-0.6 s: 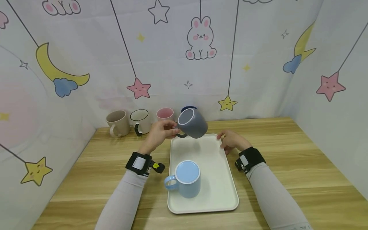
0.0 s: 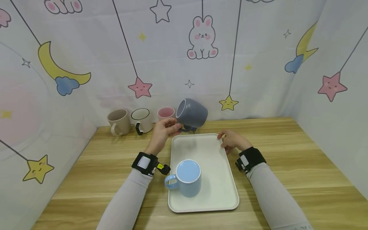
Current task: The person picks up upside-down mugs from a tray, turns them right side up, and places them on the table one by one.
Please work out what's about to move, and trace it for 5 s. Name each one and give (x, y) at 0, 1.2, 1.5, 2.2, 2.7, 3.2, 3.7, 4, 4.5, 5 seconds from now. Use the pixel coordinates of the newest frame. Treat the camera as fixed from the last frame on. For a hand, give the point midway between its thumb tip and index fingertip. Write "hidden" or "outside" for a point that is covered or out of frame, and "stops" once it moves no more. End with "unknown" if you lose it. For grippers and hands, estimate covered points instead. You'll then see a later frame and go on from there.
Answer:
gray rounded mug: (192, 113) (189, 109) (191, 110) (188, 112) (187, 113) (190, 111) (194, 108) (197, 107) (205, 104) (213, 101)
left hand: (178, 125) (177, 123) (179, 124) (183, 127) (183, 128) (174, 135) (173, 141) (173, 143) stops
right hand: (216, 142) (189, 127) (187, 128) (191, 126) (192, 124) (196, 122) (199, 120) (201, 118) (206, 117) (211, 116)

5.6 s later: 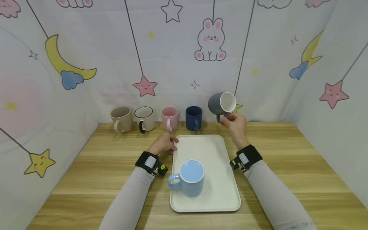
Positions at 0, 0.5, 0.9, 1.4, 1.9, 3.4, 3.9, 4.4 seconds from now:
gray rounded mug: (222, 104) (221, 109) (220, 113) (220, 117) stops
right hand: (218, 118) (218, 121) (218, 123) (217, 126) (215, 127) (217, 133) (217, 139) (219, 142)

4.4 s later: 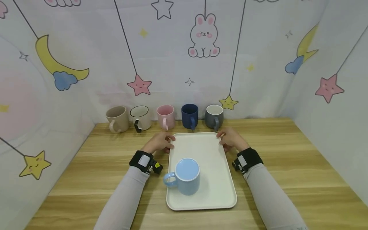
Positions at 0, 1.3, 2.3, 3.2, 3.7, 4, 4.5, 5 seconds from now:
light blue mug: (187, 176) (187, 176) (189, 174) (197, 153) (199, 133) (202, 125) (200, 118) (196, 112)
left hand: (172, 143) (171, 168) (174, 169) (182, 148) (183, 134) (186, 129) (186, 125) (185, 123)

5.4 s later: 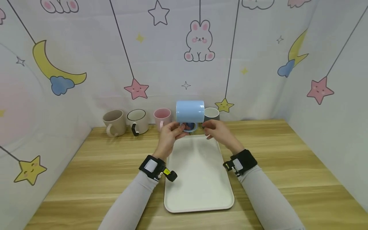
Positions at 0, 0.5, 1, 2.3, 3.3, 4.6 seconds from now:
light blue mug: (190, 112) (190, 112) (190, 114) (218, 104) (240, 108) (234, 120)
left hand: (182, 125) (183, 125) (186, 129) (168, 144) stops
right hand: (200, 128) (191, 124) (194, 124) (218, 115) (235, 120) (231, 128)

